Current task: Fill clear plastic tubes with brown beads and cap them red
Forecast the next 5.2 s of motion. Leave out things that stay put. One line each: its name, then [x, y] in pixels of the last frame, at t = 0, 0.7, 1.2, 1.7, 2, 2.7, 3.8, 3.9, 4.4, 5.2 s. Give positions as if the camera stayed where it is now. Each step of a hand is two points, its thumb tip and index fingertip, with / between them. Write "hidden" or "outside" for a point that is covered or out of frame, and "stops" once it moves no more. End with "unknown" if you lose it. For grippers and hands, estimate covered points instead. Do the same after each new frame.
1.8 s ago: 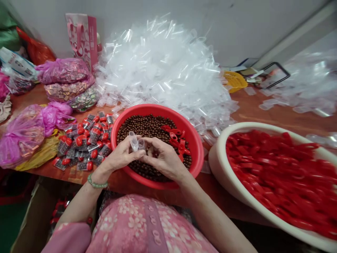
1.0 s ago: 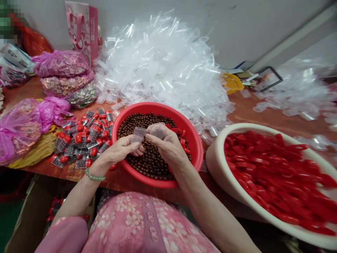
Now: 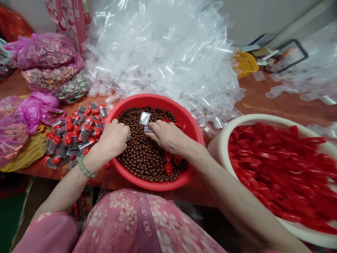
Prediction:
clear plastic tube: [128, 135] [135, 135] [140, 136] [135, 132] [135, 132] [138, 143] [132, 136] [132, 136] [135, 136] [138, 142]
clear plastic tube: [148, 129] [148, 132] [148, 136] [147, 135] [144, 136] hidden hidden hidden hidden [142, 134]
red plastic cap: hidden hidden hidden hidden hidden hidden hidden hidden [169, 150] [153, 141]
left hand: [124, 137]/[126, 137] [127, 140]/[134, 142] [144, 145]/[146, 131] [142, 141]/[142, 129] [143, 143]/[143, 129] [146, 148]/[148, 141] [136, 147]/[141, 130] [134, 147]/[141, 129] [141, 138]/[145, 129] [153, 149]/[147, 141]
right hand: [146, 134]/[148, 131] [150, 141]/[142, 140] [144, 143]/[145, 134] [143, 142]/[142, 135] [141, 142]/[140, 136] [146, 146]/[141, 142] [158, 144]/[156, 141] [163, 144]/[163, 142] [163, 151]/[166, 151] [154, 139]/[158, 137]

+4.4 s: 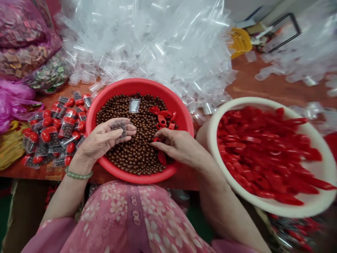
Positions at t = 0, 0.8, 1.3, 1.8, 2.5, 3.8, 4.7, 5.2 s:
clear plastic tube: [119, 129] [123, 136] [119, 133] [119, 131] [121, 137] [114, 137] [113, 139] [118, 150]
red plastic cap: [157, 141] [139, 134] [131, 134] [131, 131] [125, 128] [115, 131] [113, 134] [116, 139]
left hand: [125, 132]/[130, 121] [138, 144]/[133, 134] [129, 137]/[131, 132] [130, 132]/[131, 131] [134, 142]/[132, 139] [124, 139]/[126, 147] [120, 141]/[127, 149] [116, 127]/[124, 145]
right hand: [151, 143]/[155, 143] [140, 132]/[144, 129] [134, 138]/[127, 132] [132, 135]/[123, 127] [127, 132]/[121, 124] [115, 147]/[110, 126] [113, 150]/[109, 130] [115, 156]/[105, 132]

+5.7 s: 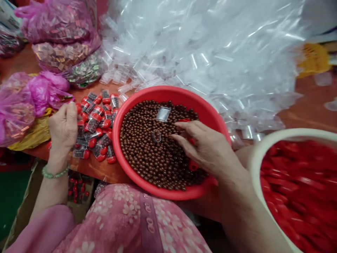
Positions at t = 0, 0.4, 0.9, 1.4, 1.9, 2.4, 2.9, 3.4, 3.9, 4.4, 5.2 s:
clear plastic tube: [156, 136] [158, 135] [157, 135] [155, 138] [150, 139] [150, 146] [151, 133] [144, 129] [147, 138] [138, 130] [135, 128]
red plastic cap: hidden hidden hidden hidden hidden hidden hidden [188, 122] [170, 131] [162, 129] [149, 124]
left hand: [74, 104]/[82, 113] [102, 116]/[98, 104] [140, 131]/[142, 121] [145, 147]/[153, 121] [155, 152]/[165, 132] [155, 157]/[167, 139] [155, 142]/[157, 134] [154, 137]/[153, 132] [163, 145]/[157, 141] [156, 132]/[146, 128] [148, 132]/[143, 123]
right hand: [169, 137]/[168, 125] [153, 143]/[150, 131] [154, 141]/[152, 128] [151, 146]/[148, 133] [157, 148]/[151, 135] [155, 156]/[165, 150] [162, 158]/[164, 156] [189, 128]/[192, 126] [169, 130]/[171, 113] [158, 131]/[158, 122] [150, 128]/[150, 122]

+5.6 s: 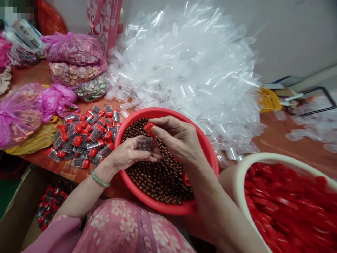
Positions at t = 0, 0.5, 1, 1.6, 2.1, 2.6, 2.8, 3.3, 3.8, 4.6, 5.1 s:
clear plastic tube: [144, 144] [143, 145] [145, 147] [140, 146] [142, 150] [142, 159] [138, 163] hidden hidden hidden hidden
clear plastic tube: [160, 131] [160, 131] [160, 131] [160, 131] [160, 131] [160, 131] [160, 131] [160, 130] [150, 128] [153, 135] [155, 140]
red plastic cap: [150, 129] [147, 138] [149, 142] [142, 141] [143, 145] [141, 149] [137, 154] hidden hidden hidden hidden
left hand: [156, 155]/[157, 145] [159, 150]/[153, 154] [161, 151]/[150, 158] [156, 150]/[150, 156] [154, 154]/[150, 160] [139, 140]/[144, 151] [134, 149]/[140, 154] [104, 131]/[101, 125] [141, 150]/[142, 146] [138, 149]/[141, 135] [152, 145]/[152, 130]
right hand: [152, 129]/[149, 124] [149, 140]/[143, 134] [151, 146]/[145, 137] [137, 158]/[138, 132] [137, 159]/[138, 139] [137, 160]/[138, 138] [132, 164]/[133, 143] [162, 128]/[165, 127] [157, 133]/[150, 127] [157, 142]/[151, 145] [155, 150]/[147, 137]

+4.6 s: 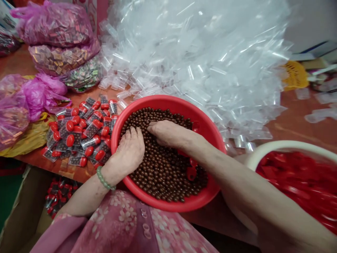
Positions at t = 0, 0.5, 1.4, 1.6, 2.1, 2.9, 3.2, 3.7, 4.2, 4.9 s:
clear plastic tube: [154, 128] [157, 135] [154, 139] [150, 140] [150, 140] [150, 135] [156, 141] [161, 145] [153, 148] [148, 149]
red plastic cap: hidden hidden hidden hidden hidden hidden [183, 148] [189, 148] [175, 149] [168, 151]
left hand: [137, 145]/[140, 129] [152, 142]/[152, 123] [161, 147]/[155, 141] [160, 147]/[155, 143] [163, 149]/[155, 145] [157, 148]/[154, 137] [163, 156]/[164, 144] [175, 156]/[168, 150] [172, 157]/[165, 151] [164, 156]/[166, 140]
right hand: [158, 135]/[151, 138] [155, 147]/[146, 133] [160, 152]/[164, 133] [153, 149]/[153, 136] [149, 152]/[160, 142] [164, 145]/[166, 131] [183, 150]/[181, 146] [187, 142]/[184, 134] [189, 142]/[184, 142] [166, 157]/[162, 140]

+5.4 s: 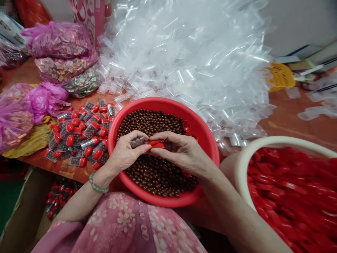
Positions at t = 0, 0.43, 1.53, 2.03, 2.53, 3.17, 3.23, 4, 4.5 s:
clear plastic tube: [138, 143] [141, 147] [139, 148] [139, 148] [139, 147] [139, 149] [140, 149] [137, 145] [137, 154]
red plastic cap: [156, 145] [156, 131] [139, 142] [139, 143] [139, 142] [138, 143] [139, 143] [138, 139] [141, 139]
left hand: [153, 147]/[149, 141] [158, 153]/[153, 154] [160, 158]/[146, 162] [157, 159]/[145, 163] [151, 160]/[144, 159] [151, 165]/[148, 161] [152, 166]/[150, 161] [158, 156]/[144, 158] [145, 138]/[146, 152]
right hand: [152, 151]/[148, 140] [155, 134]/[162, 127] [141, 142]/[143, 138] [140, 143]/[143, 141] [139, 145]/[142, 142] [139, 146]/[143, 147] [140, 146]/[143, 147] [135, 157]/[134, 134] [136, 155]/[136, 133]

